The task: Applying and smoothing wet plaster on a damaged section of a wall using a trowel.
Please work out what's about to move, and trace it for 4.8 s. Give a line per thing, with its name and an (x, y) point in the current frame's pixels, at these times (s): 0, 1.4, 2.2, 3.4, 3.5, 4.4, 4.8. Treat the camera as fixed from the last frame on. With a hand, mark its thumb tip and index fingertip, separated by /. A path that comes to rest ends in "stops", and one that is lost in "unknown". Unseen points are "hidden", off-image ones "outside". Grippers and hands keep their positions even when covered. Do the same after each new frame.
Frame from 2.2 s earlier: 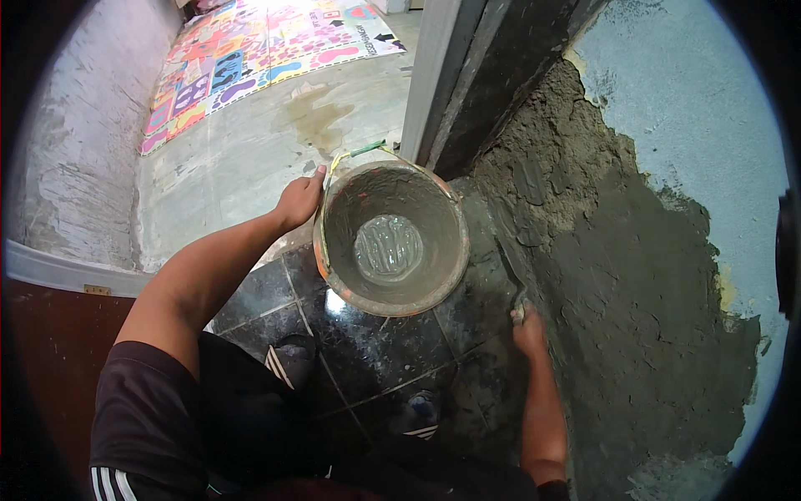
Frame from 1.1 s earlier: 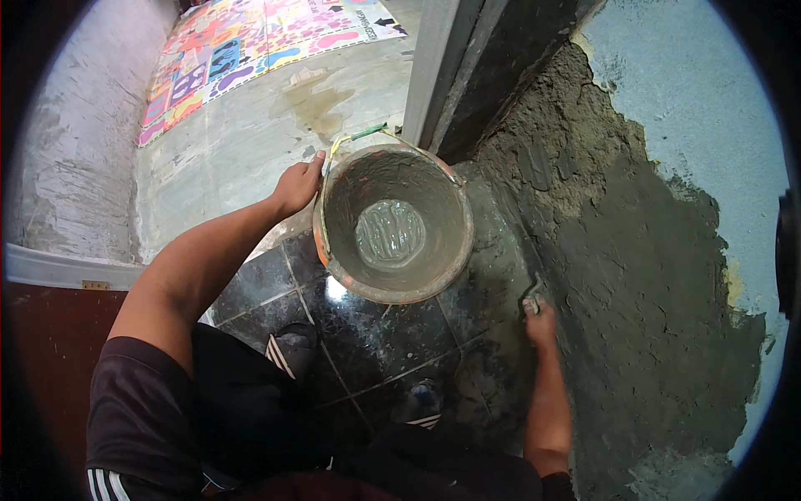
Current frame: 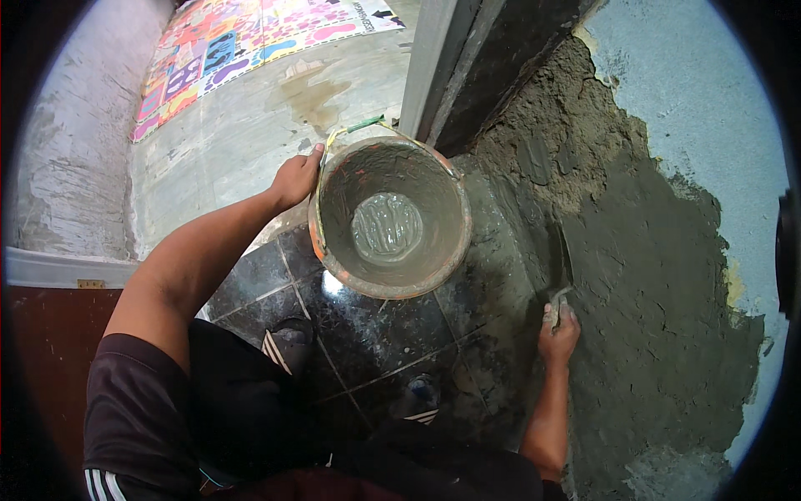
orange mortar-coated bucket with rope handle: (390, 217) (418, 226) (418, 224) (414, 223) (430, 236) (449, 264) (450, 269)
steel trowel with wooden handle: (561, 269) (510, 291) (528, 314) (530, 271) (509, 264) (504, 307) (454, 347)
left hand: (321, 145)/(312, 178) (384, 153)/(372, 171) (383, 150)/(373, 165) (372, 150)/(359, 176) (402, 161)/(385, 185) (473, 215)/(455, 213) (477, 234)/(467, 227)
right hand: (547, 307)/(558, 300) (520, 348)/(525, 328) (527, 362)/(539, 347) (538, 324)/(550, 304) (533, 331)/(545, 310) (533, 345)/(540, 330) (488, 365)/(490, 371)

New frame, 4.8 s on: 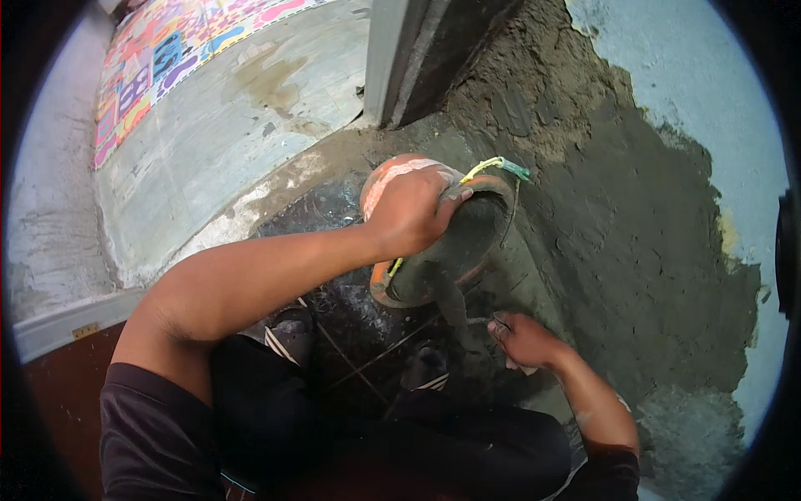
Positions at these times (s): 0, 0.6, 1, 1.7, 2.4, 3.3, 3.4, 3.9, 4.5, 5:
orange mortar-coated bucket with rope handle: (439, 233) (433, 231) (434, 229) (442, 235) (428, 221) (371, 190) stops
steel trowel with wooden handle: (456, 311) (422, 289) (470, 234) (410, 267) (408, 251) (503, 201) (501, 190) (496, 169) (551, 184) (500, 167)
left hand: (465, 196)/(453, 190) (432, 174)/(421, 172) (432, 178)/(417, 179) (440, 182)/(429, 180) (398, 166)/(393, 174) (273, 126)/(276, 161) (268, 125)/(274, 158) (253, 129)/(260, 164) (258, 126)/(261, 157) (264, 126)/(267, 159)
right hand: (492, 325)/(494, 330) (459, 315)/(444, 325) (515, 266)/(513, 257) (431, 304)/(433, 294) (421, 293)/(410, 280) (500, 242)/(500, 234) (500, 230)/(496, 229) (511, 195)/(504, 202) (578, 234)/(561, 219) (508, 214)/(511, 197)

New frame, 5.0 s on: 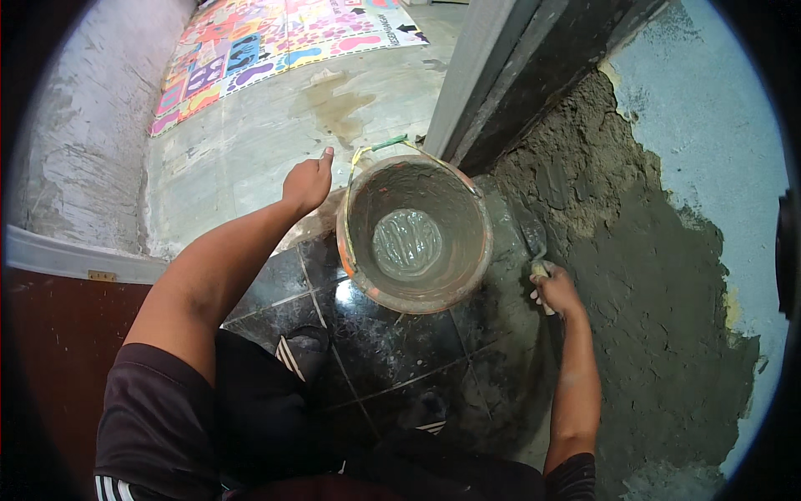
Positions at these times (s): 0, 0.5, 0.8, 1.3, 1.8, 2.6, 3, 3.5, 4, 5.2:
orange mortar-coated bucket with rope handle: (414, 234) (414, 234) (414, 234) (414, 234) (418, 234) (473, 263) (484, 267) (484, 261) (484, 262) (470, 246)
steel trowel with wooden handle: (533, 235) (571, 226) (523, 235) (567, 211) (492, 246) (471, 290) (492, 296) (509, 236) (501, 220) (484, 257)
left hand: (329, 150)/(323, 182) (334, 150)/(326, 183) (343, 156)/(333, 186) (347, 162)/(337, 188) (363, 151)/(376, 176) (454, 180)/(450, 191) (472, 196)/(458, 194) (460, 182)/(453, 183) (458, 180)/(454, 181) (428, 150)/(425, 167)
right hand: (533, 280)/(538, 266) (568, 286)/(574, 267) (535, 276)/(541, 260) (568, 262)/(573, 248) (513, 335)/(522, 292) (493, 357)/(496, 327) (517, 348)/(513, 341) (546, 277)/(543, 271) (539, 238)/(537, 240) (537, 287)/(528, 271)

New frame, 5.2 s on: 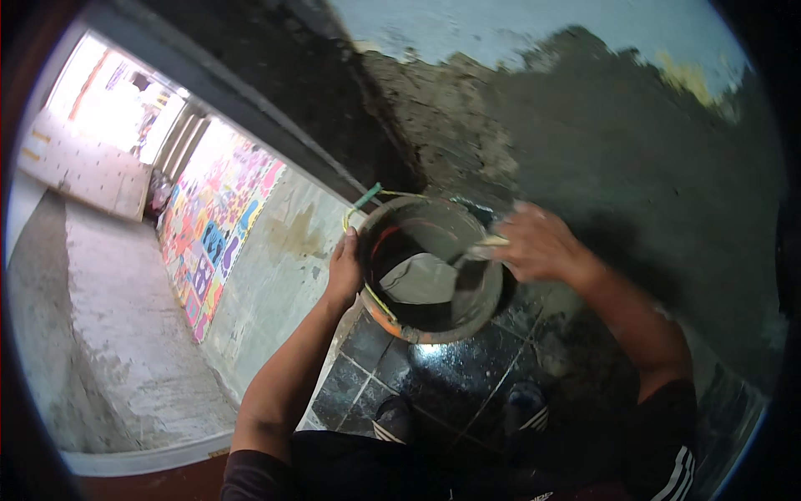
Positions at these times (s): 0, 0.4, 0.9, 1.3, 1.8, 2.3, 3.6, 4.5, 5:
orange mortar-coated bucket with rope handle: (429, 268) (394, 283) (395, 284) (395, 284) (395, 284) (395, 284) (412, 278) (443, 289) (451, 291)
steel trowel with wooden handle: (433, 274) (498, 209) (480, 192) (483, 179) (489, 200) (494, 186) (421, 275) (442, 288) (460, 314)
left hand: (345, 229)/(365, 234) (309, 257)/(336, 267) (300, 271)/(325, 289) (303, 272)/(326, 293) (310, 269)/(332, 291) (313, 269)/(333, 293) (332, 247)/(355, 253) (376, 247)/(386, 257) (395, 248)/(397, 257)
right hand: (505, 255)/(481, 251) (543, 254)/(545, 229) (507, 227)/(513, 213) (504, 206)/(513, 194) (518, 228)/(522, 216) (527, 218)/(531, 207) (498, 292)/(485, 269) (485, 335)/(476, 302) (497, 335)/(480, 317)

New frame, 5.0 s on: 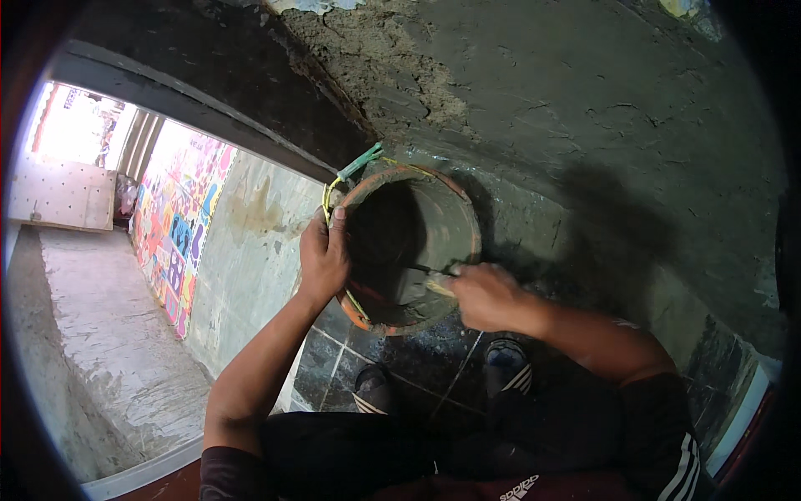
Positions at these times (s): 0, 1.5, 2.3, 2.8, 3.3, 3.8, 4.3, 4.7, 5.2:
orange mortar-coated bucket with rope handle: (405, 249) (400, 243) (416, 258) (411, 261) (403, 254) (405, 255) (374, 202) (380, 196) (379, 153)
steel trowel with wooden handle: (421, 273) (417, 229) (448, 261) (437, 290) (426, 280) (407, 251) (425, 228) (403, 285) (451, 253)
left hand: (339, 210)/(345, 220) (334, 206)/(335, 223) (366, 231)/(362, 222) (369, 227)/(360, 233) (362, 219)/(347, 237) (344, 217)/(334, 219) (257, 182)/(259, 170) (270, 191)/(256, 159) (251, 160)/(228, 125)
right hand: (464, 293)/(443, 275) (478, 270)/(459, 241) (474, 346)/(480, 308) (447, 359)/(459, 333) (449, 331)/(456, 308) (421, 316)/(430, 289) (471, 354)/(462, 303) (448, 349)/(460, 312) (511, 340)/(524, 278)

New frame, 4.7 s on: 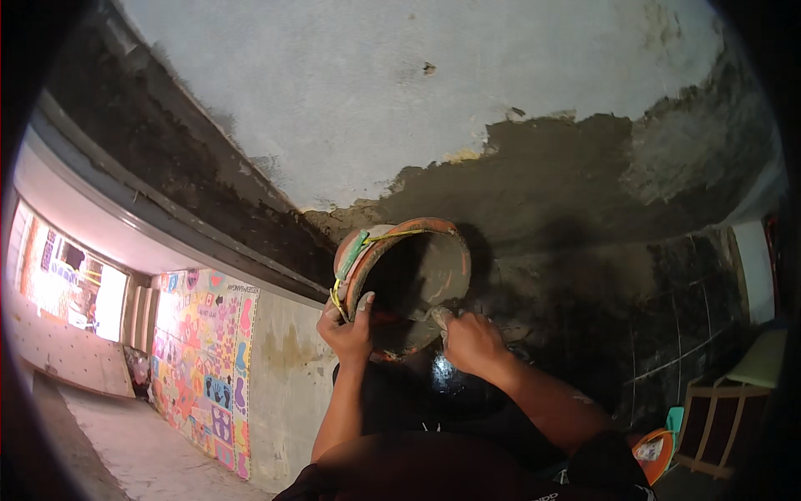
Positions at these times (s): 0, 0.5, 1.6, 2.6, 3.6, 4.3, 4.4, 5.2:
orange mortar-coated bucket with rope handle: (403, 287) (402, 271) (369, 274) (364, 267) (377, 339) (365, 368) (370, 370) (362, 381)
steel trowel with wooden handle: (424, 318) (435, 290) (401, 312) (374, 281) (443, 251) (411, 267) (408, 265) (409, 251)
left hand: (368, 296)/(355, 287) (364, 284)/(349, 275) (342, 289)/(332, 283) (292, 297)/(313, 293) (344, 330)/(347, 336) (322, 374)/(331, 378) (327, 375)/(335, 380) (324, 382)/(330, 384)
right hand: (454, 333)/(451, 318) (468, 307)/(462, 288) (412, 320)/(414, 306) (432, 307)/(416, 313) (479, 265)/(466, 255) (434, 279)/(433, 283) (430, 275)/(430, 280) (435, 268)/(431, 258)

